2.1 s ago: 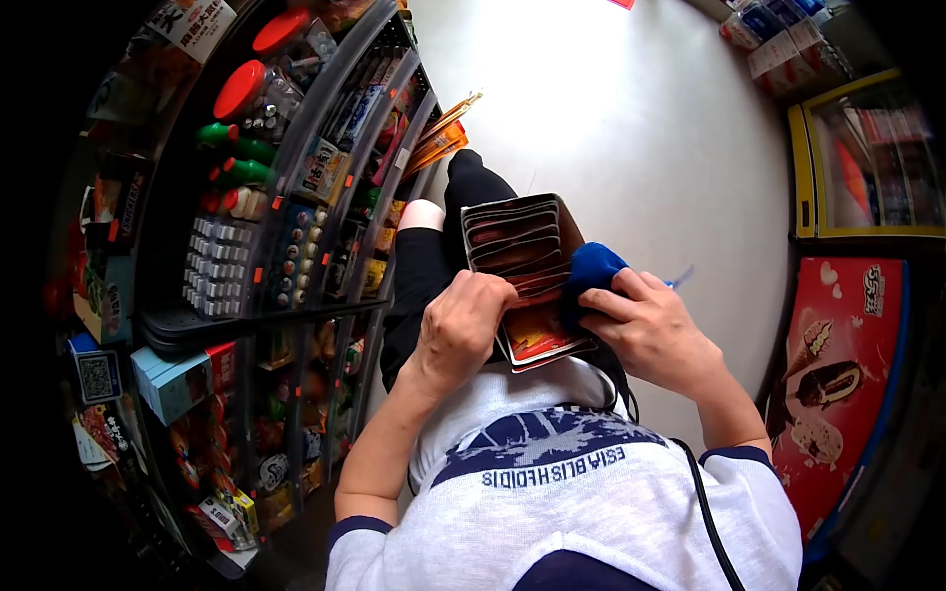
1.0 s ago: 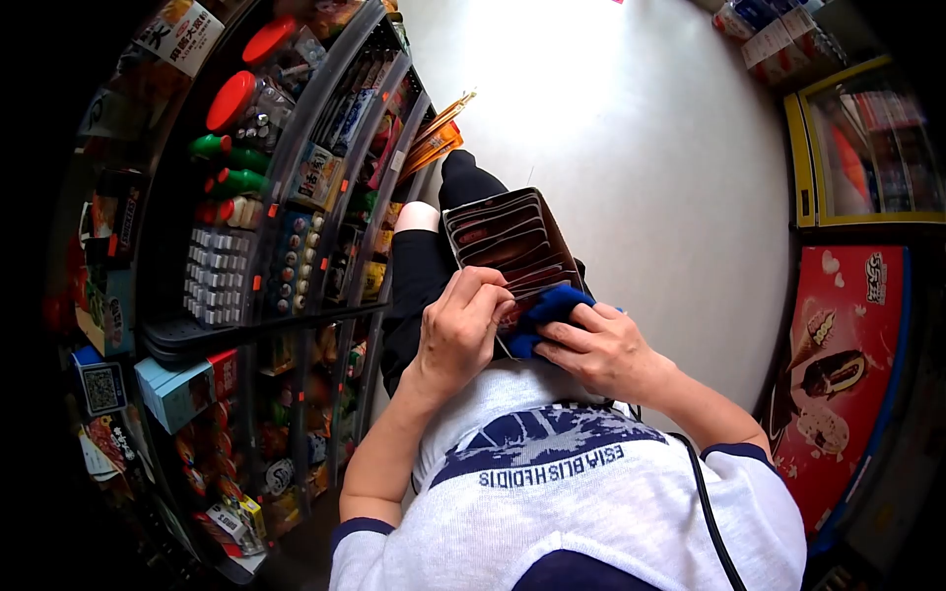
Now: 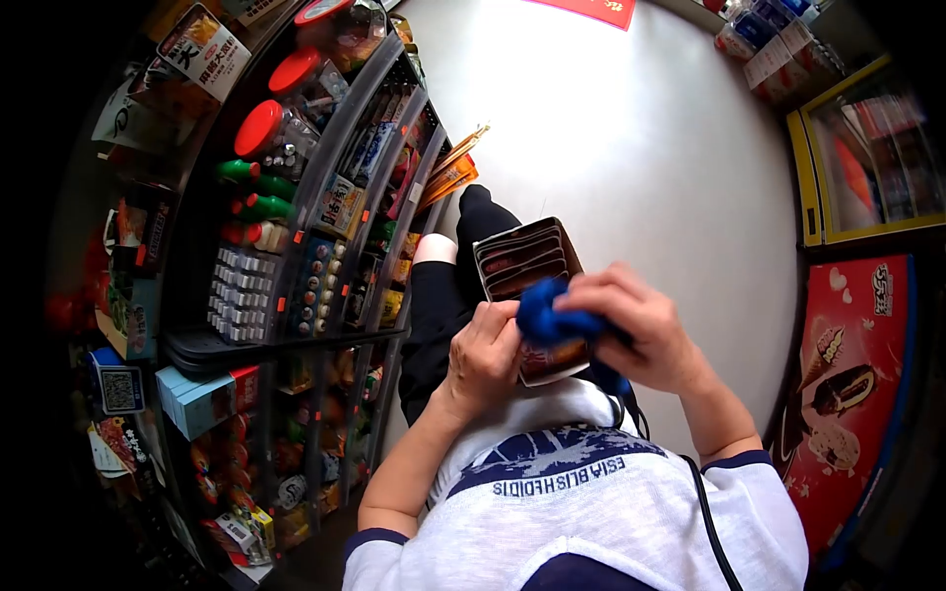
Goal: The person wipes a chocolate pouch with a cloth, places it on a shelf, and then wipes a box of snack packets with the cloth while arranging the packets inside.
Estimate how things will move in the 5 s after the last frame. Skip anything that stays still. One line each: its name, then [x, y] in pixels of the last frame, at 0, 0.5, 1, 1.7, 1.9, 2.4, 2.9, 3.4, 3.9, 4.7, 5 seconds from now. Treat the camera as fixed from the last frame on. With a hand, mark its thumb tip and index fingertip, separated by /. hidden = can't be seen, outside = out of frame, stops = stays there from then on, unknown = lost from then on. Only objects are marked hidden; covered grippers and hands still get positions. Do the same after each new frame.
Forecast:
cardboard box of snack packets: [532, 295] [534, 307] [529, 303] [540, 324] [536, 316] [531, 310] [524, 306] [529, 308] [538, 307] stops
blue cloth: [559, 318] [536, 277] [602, 299] [528, 249] [518, 284] [598, 362] [520, 296] [542, 309] [551, 310] [549, 331] [573, 308]
left hand: [525, 333]/[526, 325] [524, 342]/[523, 337] [535, 373]/[519, 338] [532, 322]/[535, 307] [525, 324]/[522, 321] [524, 325]/[516, 318] [503, 286]/[495, 258] [497, 260]/[492, 243] [511, 264]/[498, 235] [510, 293]/[504, 230] [508, 293]/[506, 233]
right hand: [589, 341]/[563, 308] [563, 314]/[538, 303] [634, 288]/[606, 273] [573, 288]/[545, 261] [555, 309]/[536, 289] [631, 334]/[593, 329] [552, 340]/[515, 322] [592, 324]/[555, 310] [587, 330]/[560, 324] [571, 368]/[546, 356] [611, 334]/[588, 318]

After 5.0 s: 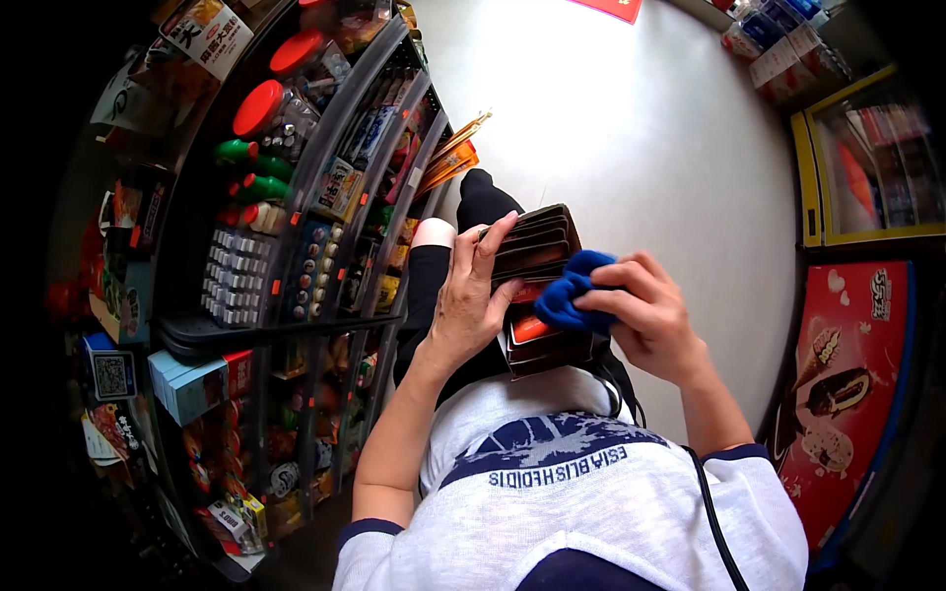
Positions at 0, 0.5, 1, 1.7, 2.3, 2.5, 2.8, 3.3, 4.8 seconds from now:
cardboard box of snack packets: [540, 288] [541, 282] [528, 291] [534, 296] [499, 253] [480, 241] [451, 209] [400, 175] [525, 204]
blue cloth: [575, 294] [546, 321] [533, 224] [596, 291] [565, 257] [545, 249] [519, 212] [473, 146] [618, 250]
left hand: [508, 278]/[508, 216] [515, 266]/[517, 209] [533, 293]/[487, 210] [504, 313]/[498, 261] [420, 268]/[486, 243] [421, 256]/[473, 234] [407, 215]/[458, 201] [434, 145]/[477, 144] [489, 187]/[519, 180]
right hand: [613, 322]/[591, 305] [560, 332]/[550, 313] [553, 237]/[556, 217] [587, 309]/[592, 255] [552, 254]/[555, 214] [530, 243]/[531, 210] [502, 205]/[507, 173] [455, 154]/[458, 129] [601, 203]/[551, 179]

